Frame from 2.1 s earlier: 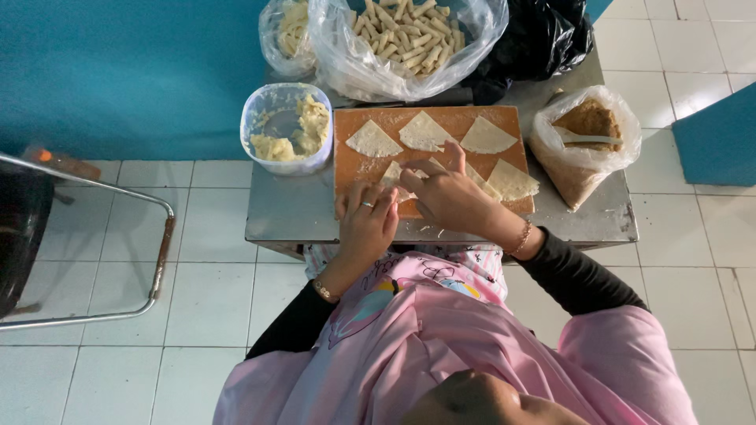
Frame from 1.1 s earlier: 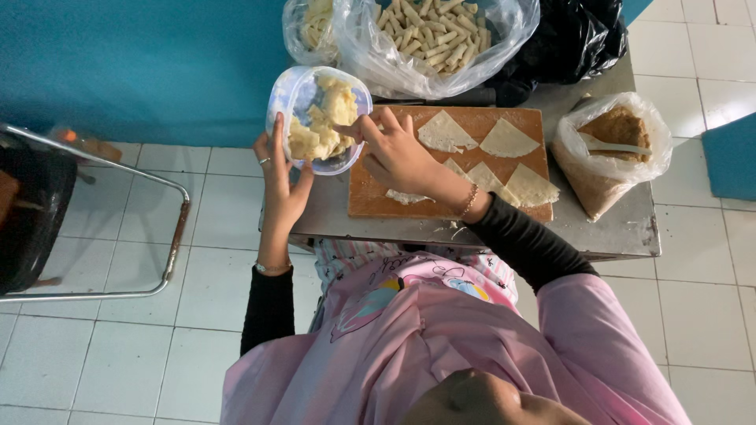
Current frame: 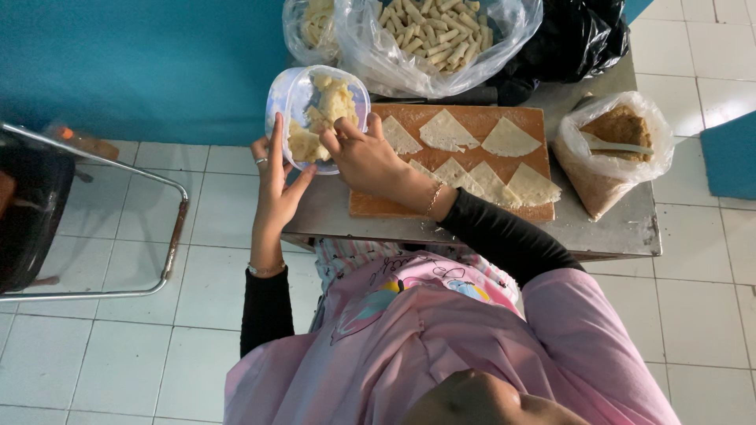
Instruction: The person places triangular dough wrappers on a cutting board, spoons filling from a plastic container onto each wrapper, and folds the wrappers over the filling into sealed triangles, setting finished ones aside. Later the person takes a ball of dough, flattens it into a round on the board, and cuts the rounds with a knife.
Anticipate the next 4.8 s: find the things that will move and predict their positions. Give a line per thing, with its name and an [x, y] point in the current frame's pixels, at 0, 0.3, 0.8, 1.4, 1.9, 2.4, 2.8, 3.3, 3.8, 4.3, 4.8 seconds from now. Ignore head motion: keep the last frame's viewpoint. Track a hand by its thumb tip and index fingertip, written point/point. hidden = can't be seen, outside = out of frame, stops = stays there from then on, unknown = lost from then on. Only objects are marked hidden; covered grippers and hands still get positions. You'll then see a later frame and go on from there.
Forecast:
left hand: [316, 167]/[277, 116] [315, 166]/[276, 116] [303, 149]/[253, 108] [306, 159]/[260, 135] [438, 214]/[445, 191] [438, 214]/[444, 194] [442, 218]/[439, 197] [446, 211]/[447, 190] [468, 219]/[476, 194] stops
right hand: [339, 160]/[327, 135] [342, 167]/[329, 144] [382, 154]/[371, 135] [477, 193]/[471, 164] [469, 190]/[462, 168] [443, 208]/[444, 178] [438, 216]/[455, 186] [505, 179]/[503, 160] [479, 198]/[483, 162] [474, 211]/[474, 180] [484, 199]/[494, 171]

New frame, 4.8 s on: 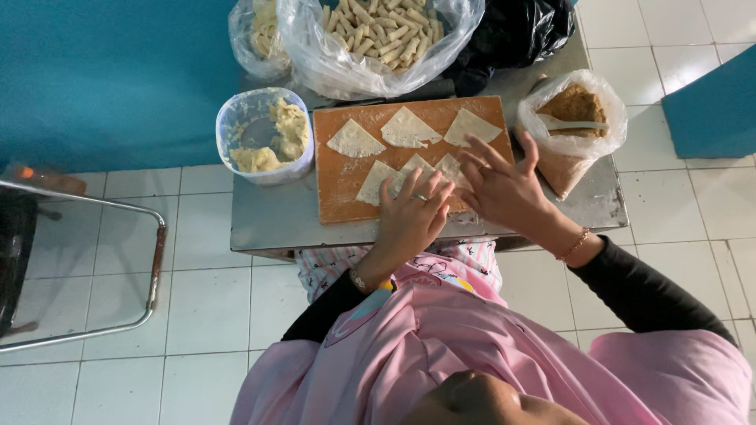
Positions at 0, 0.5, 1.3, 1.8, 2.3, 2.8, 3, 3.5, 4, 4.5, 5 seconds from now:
left hand: [445, 208]/[450, 182] [485, 219]/[486, 191] [483, 216]/[487, 189] [484, 218]/[490, 187] [393, 222]/[388, 202] [393, 219]/[391, 195] stops
right hand: [459, 189]/[465, 160] [510, 183]/[505, 152] [489, 196]/[489, 172] [500, 178]/[509, 144] [398, 203]/[387, 176] [402, 202]/[386, 174] [391, 210]/[387, 177] [356, 160]/[341, 136] [350, 151]/[346, 132] [346, 171]/[342, 143] [562, 104]/[570, 109]

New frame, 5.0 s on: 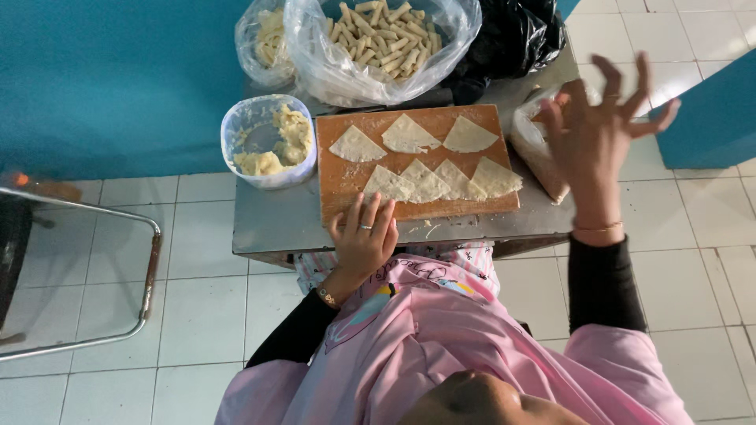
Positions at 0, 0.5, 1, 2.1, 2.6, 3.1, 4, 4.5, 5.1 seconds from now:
pale plastic spoon: [563, 133] [561, 134] [551, 119] [571, 130] [416, 176] [411, 175] [384, 131] [421, 119] [433, 124]
left hand: [391, 221]/[391, 200] [387, 224]/[386, 202] [388, 223]/[387, 202] [388, 222]/[387, 203] [374, 213]/[376, 194] [371, 213]/[378, 189] [334, 172]/[352, 146] [361, 162]/[383, 133] [377, 150]/[405, 128]
right hand: [555, 114]/[563, 118] [589, 134]/[596, 141] [575, 117]/[579, 122] [605, 125]/[596, 138] [435, 163]/[434, 160] [428, 161]/[429, 162] [398, 123]/[400, 123] [446, 110]/[447, 113] [453, 110]/[455, 113]

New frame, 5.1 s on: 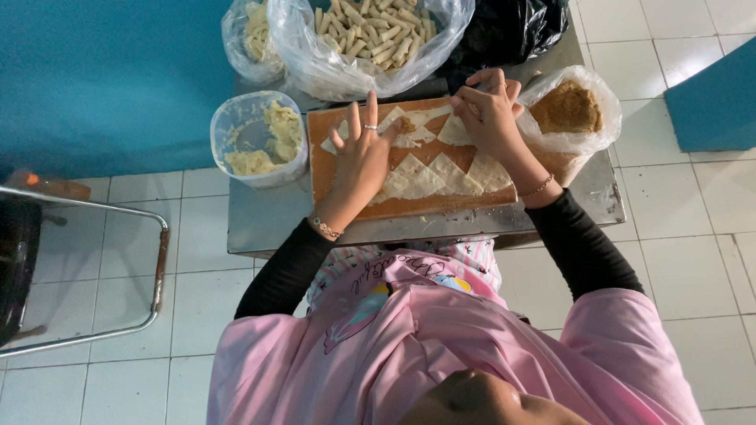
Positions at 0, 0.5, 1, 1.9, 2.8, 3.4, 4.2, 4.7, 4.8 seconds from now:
pale plastic spoon: [430, 114] [443, 109] [493, 113] [456, 165] [438, 177] [537, 125] [583, 116] [490, 166] [486, 171]
left hand: [376, 142]/[403, 118] [383, 141]/[407, 118] [439, 132]/[467, 113] [395, 180]/[427, 163] [389, 201]/[418, 177] [401, 191]/[407, 173] [422, 185]/[421, 180] [418, 196]/[439, 175] [424, 197]/[446, 175]
right hand: [452, 99]/[454, 102] [467, 97]/[467, 99] [516, 113]/[520, 112] [485, 161]/[485, 158] [462, 192]/[466, 185] [576, 144]/[571, 152] [626, 112]/[616, 126] [521, 159]/[519, 163] [514, 165]/[514, 165]

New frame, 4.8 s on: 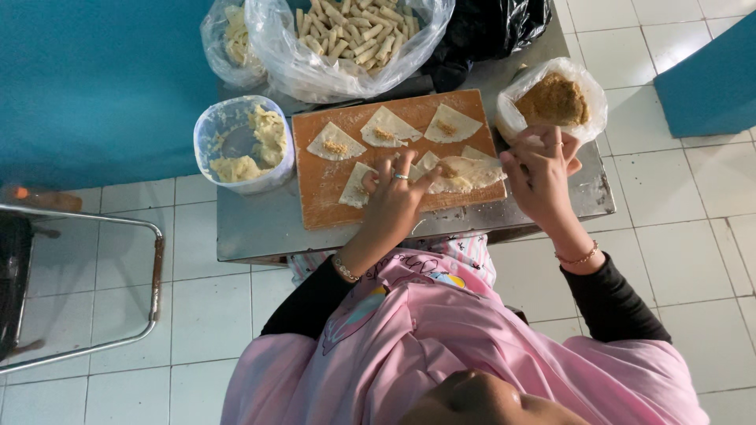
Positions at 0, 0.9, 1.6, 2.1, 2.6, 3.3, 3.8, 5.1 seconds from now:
pale plastic spoon: [477, 166] [497, 157] [511, 159] [569, 120] [570, 113] stops
left hand: [416, 194]/[438, 172] [432, 188]/[460, 165] [455, 180]/[478, 157] [464, 182]/[458, 177] [407, 204]/[405, 205] [390, 203]/[387, 203] [373, 197]/[368, 199] [371, 193]/[367, 196]
right hand: [504, 159]/[505, 159] [531, 156]/[530, 159] [543, 156]/[544, 160] [618, 135]/[604, 146] [608, 126]/[611, 112] [625, 144]/[621, 132] [631, 156]/[629, 139] [620, 169]/[624, 165]

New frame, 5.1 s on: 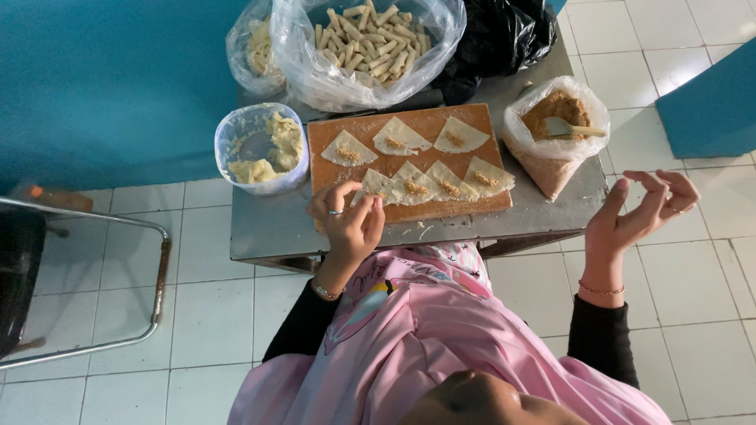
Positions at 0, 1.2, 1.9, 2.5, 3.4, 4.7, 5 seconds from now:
left hand: [378, 201]/[374, 204] [361, 201]/[355, 200] [376, 199]/[379, 184] [379, 201]/[380, 197] [372, 199]/[370, 191] [373, 190]/[367, 183] [360, 195]/[366, 178]
right hand: [622, 185]/[626, 181] [394, 197]/[400, 187] [385, 198]/[381, 161] [392, 210]/[381, 165] [387, 197]/[383, 189] [384, 193]/[378, 186] [383, 185]/[377, 176]

